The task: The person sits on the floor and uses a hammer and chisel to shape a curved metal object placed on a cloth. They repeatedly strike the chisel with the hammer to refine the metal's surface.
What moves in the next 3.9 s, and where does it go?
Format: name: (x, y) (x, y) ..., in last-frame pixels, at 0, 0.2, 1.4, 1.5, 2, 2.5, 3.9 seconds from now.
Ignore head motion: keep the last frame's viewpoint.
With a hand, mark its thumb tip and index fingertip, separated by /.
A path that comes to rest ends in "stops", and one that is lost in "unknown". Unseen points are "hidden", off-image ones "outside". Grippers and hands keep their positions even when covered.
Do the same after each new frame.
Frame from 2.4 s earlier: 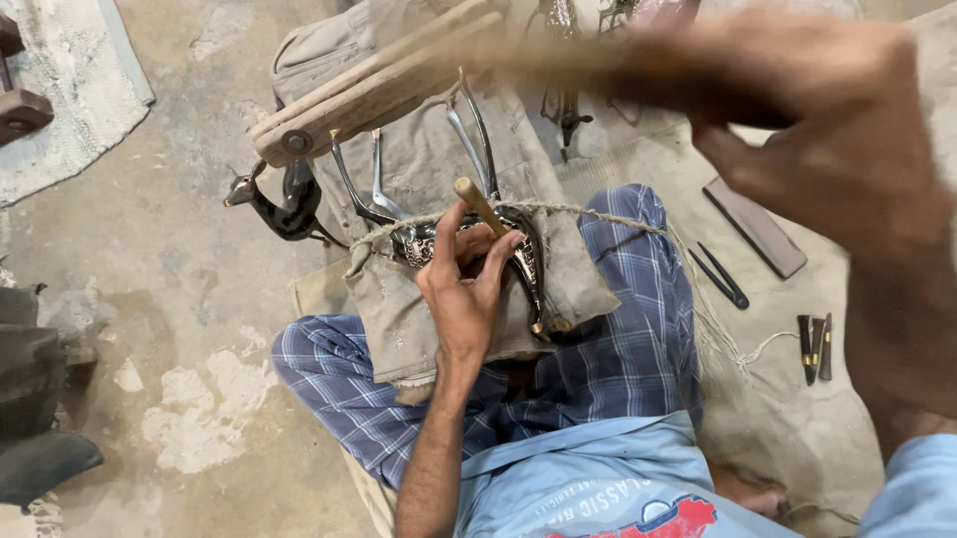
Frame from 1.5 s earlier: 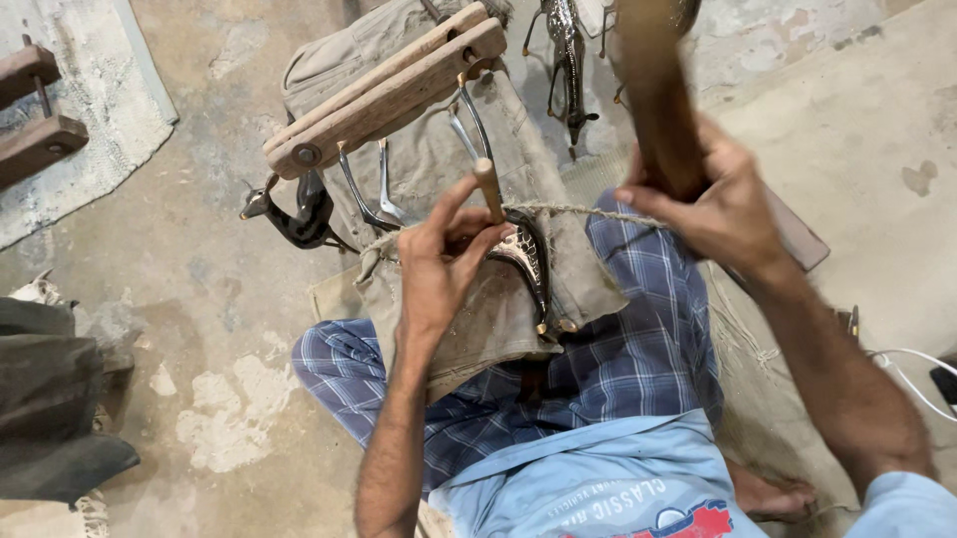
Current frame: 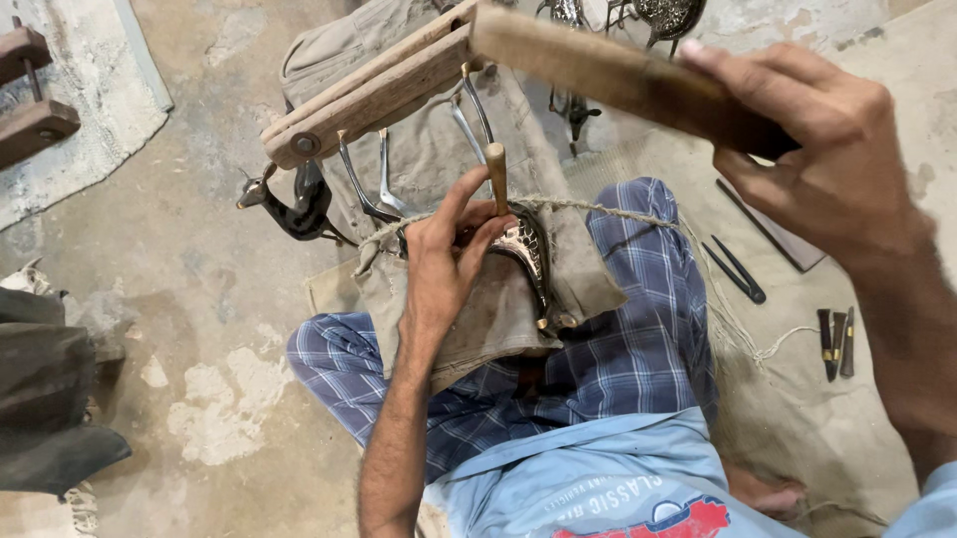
flat wooden mallet stick: (673, 93) (700, 108) (700, 95) (677, 60) (696, 114) (678, 147) (694, 136)
slim brass-coloured chisel: (498, 179) (499, 180) (486, 167) (488, 165) (497, 159) (535, 178) (524, 156)
left hand: (504, 220)/(485, 168) (505, 220)/(486, 167) (498, 212)/(472, 157) (500, 213)/(475, 157) (503, 197)/(495, 146) (511, 211)/(529, 161) (511, 202)/(519, 143)
right hand: (720, 141)/(693, 66) (722, 136)/(696, 73) (718, 98)/(666, 43) (707, 96)/(679, 45) (686, 184)/(725, 107) (713, 190)/(717, 127) (726, 177)/(711, 108)

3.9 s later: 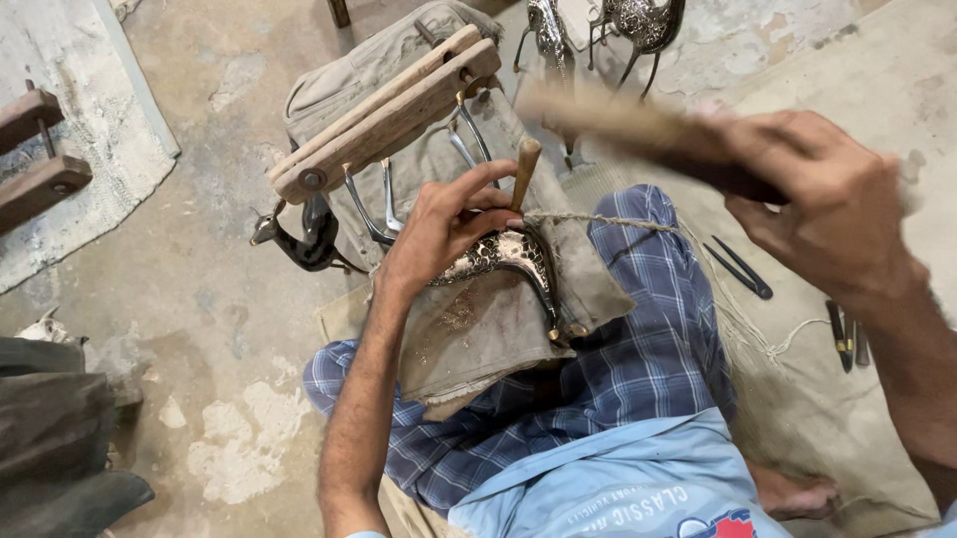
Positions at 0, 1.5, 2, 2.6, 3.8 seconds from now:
flat wooden mallet stick: (688, 146) (688, 151) (664, 184) (528, 326) (645, 207)
slim brass-coloured chisel: (523, 176) (532, 177) (502, 183) (490, 374) (430, 193)
left hand: (514, 221)/(517, 164) (515, 217)/(527, 161) (502, 212)/(505, 162) (470, 407)/(487, 358) (446, 234)/(428, 183)
right hand: (723, 183)/(702, 119) (719, 194)/(716, 118) (695, 234)/(691, 173) (562, 355)/(554, 310) (613, 276)/(615, 238)

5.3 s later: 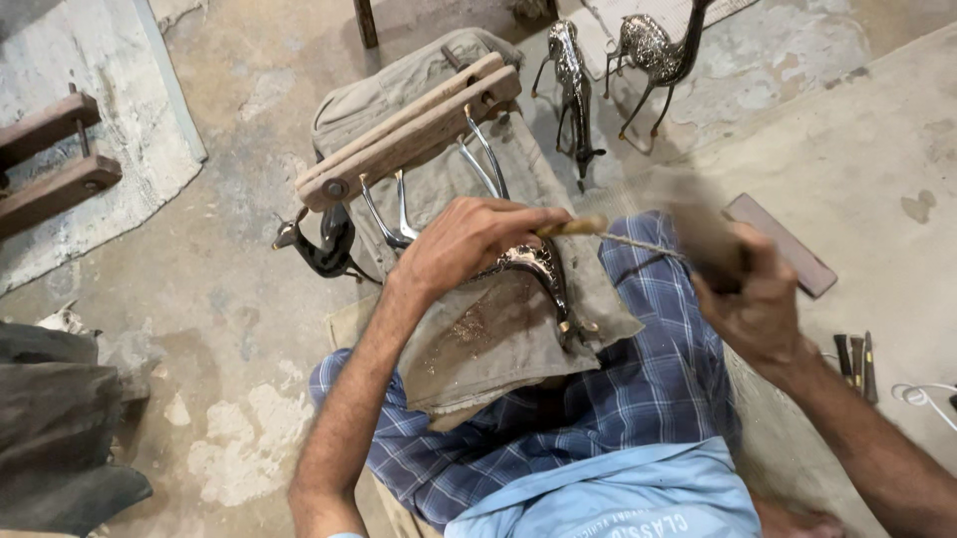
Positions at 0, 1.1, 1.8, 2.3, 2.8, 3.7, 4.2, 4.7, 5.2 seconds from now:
flat wooden mallet stick: (706, 239) (700, 191) (705, 207) (710, 209) (712, 210) (681, 155) (599, 109) (585, 88) (575, 80)
slim brass-coloured chisel: (568, 229) (545, 198) (550, 198) (550, 200) (551, 202) (471, 210) stops
left hand: (527, 236)/(565, 215) (531, 232)/(539, 184) (533, 229)/(540, 184) (533, 229)/(544, 186) (533, 233)/(543, 189) (504, 234)/(455, 198) (498, 230)/(456, 198) stops
right hand: (694, 268)/(716, 226) (729, 228)/(728, 154) (734, 236)/(733, 167) (729, 242)/(717, 173) (730, 243)/(724, 173) (698, 193)/(703, 125) (626, 122)/(562, 74) (583, 84)/(536, 69) (575, 74)/(531, 62)

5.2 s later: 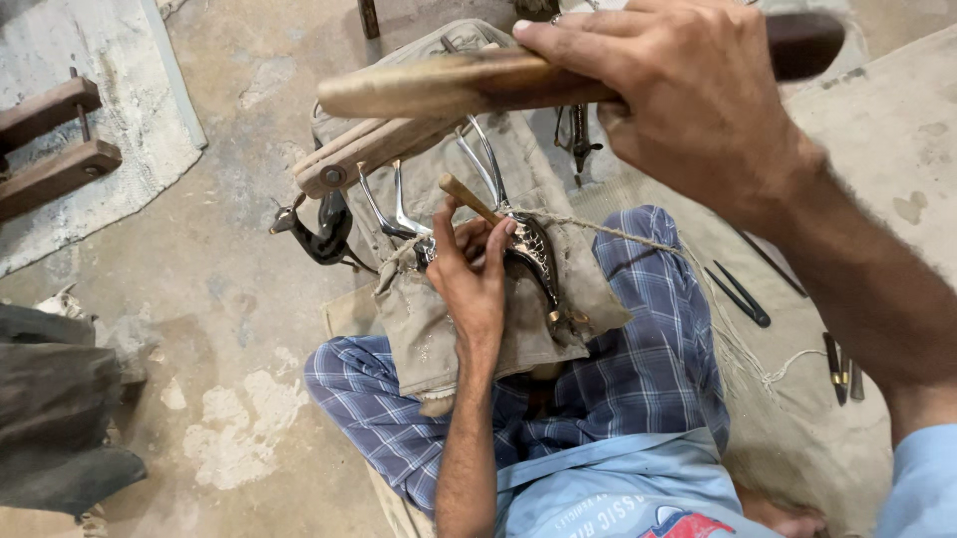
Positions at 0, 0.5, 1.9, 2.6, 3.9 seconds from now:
flat wooden mallet stick: (583, 75) (590, 78) (604, 78) (571, 94) (554, 90)
right hand: (584, 68)/(541, 56) (601, 82)/(545, 55) (615, 82)/(559, 56) (553, 83)/(506, 74) (545, 80)/(505, 73)

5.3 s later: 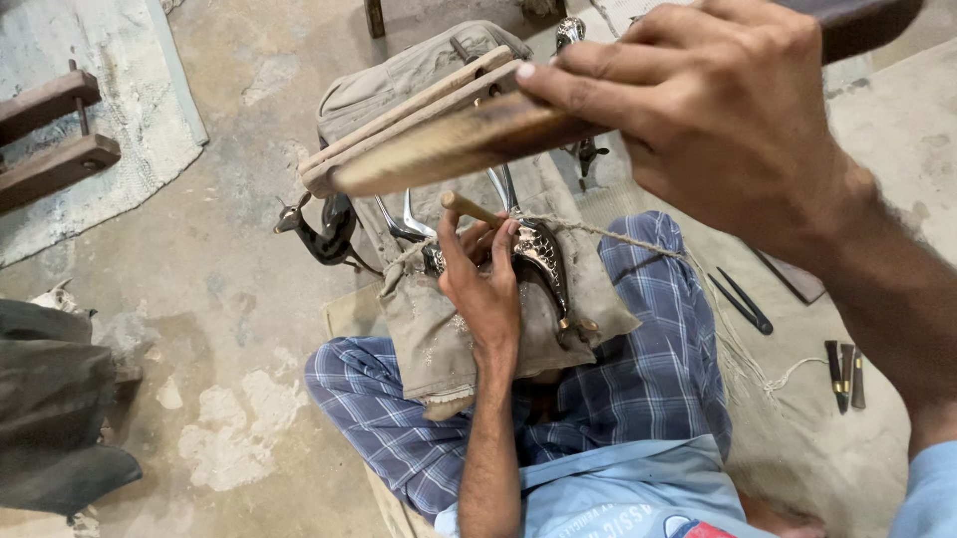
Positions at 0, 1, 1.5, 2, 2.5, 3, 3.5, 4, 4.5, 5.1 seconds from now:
flat wooden mallet stick: (613, 102) (701, 136) (731, 191) (734, 202) (732, 199) (735, 182) (729, 217) (717, 238) (701, 277) (706, 275)
slim brass-coloured chisel: (474, 211) (558, 195) (577, 202) (568, 197) (567, 197) (570, 195) (574, 198) (576, 201) (579, 214) (602, 244)
left hand: (504, 224)/(458, 197) (547, 223)/(560, 177) (559, 233)/(579, 185) (556, 224)/(575, 180) (553, 230)/(566, 182) (550, 225)/(565, 179) (553, 228)/(566, 181) (553, 234)/(573, 188) (557, 249)/(575, 204) (569, 266)/(604, 229)
right hand: (592, 87)/(549, 84) (680, 208)/(722, 133) (737, 237)/(764, 166) (763, 236)/(749, 171) (754, 227)/(755, 170) (759, 246)/(761, 176) (754, 254)/(764, 175) (740, 281)/(745, 212) (648, 328)/(661, 321) (694, 302)/(715, 293)

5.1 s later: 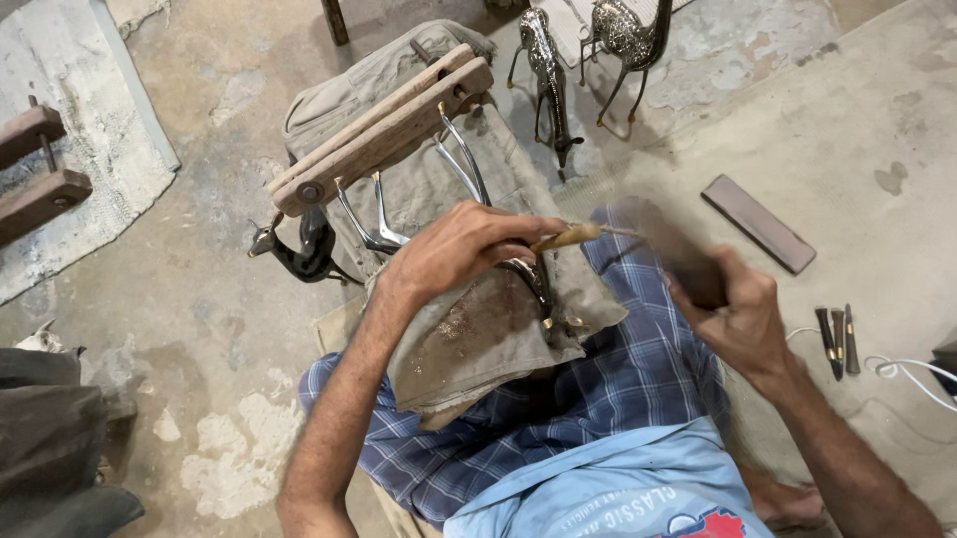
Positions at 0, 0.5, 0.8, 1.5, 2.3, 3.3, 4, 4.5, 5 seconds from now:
flat wooden mallet stick: (680, 254) (676, 240) (736, 198) (683, 214) (723, 184) (681, 235) (705, 215) (688, 201) (708, 146)
slim brass-coloured chisel: (567, 238) (552, 209) (548, 208) (549, 208) (559, 213) (559, 212) (555, 211) (549, 192) (546, 191)
left hand: (536, 264)/(567, 222) (531, 245)/(549, 194) (528, 244)/(545, 198) (529, 244)/(547, 194) (535, 249)/(552, 200) (534, 247)/(556, 203) (534, 245)/(555, 199) (533, 234)/(540, 187) (532, 236)/(538, 189)
right hand: (671, 283)/(692, 271) (669, 288)/(701, 260) (690, 253)/(717, 209) (715, 254)/(708, 204) (700, 260)/(700, 218) (717, 287)/(713, 233) (716, 248)/(714, 181) (710, 252)/(711, 175) (717, 220)/(717, 150)

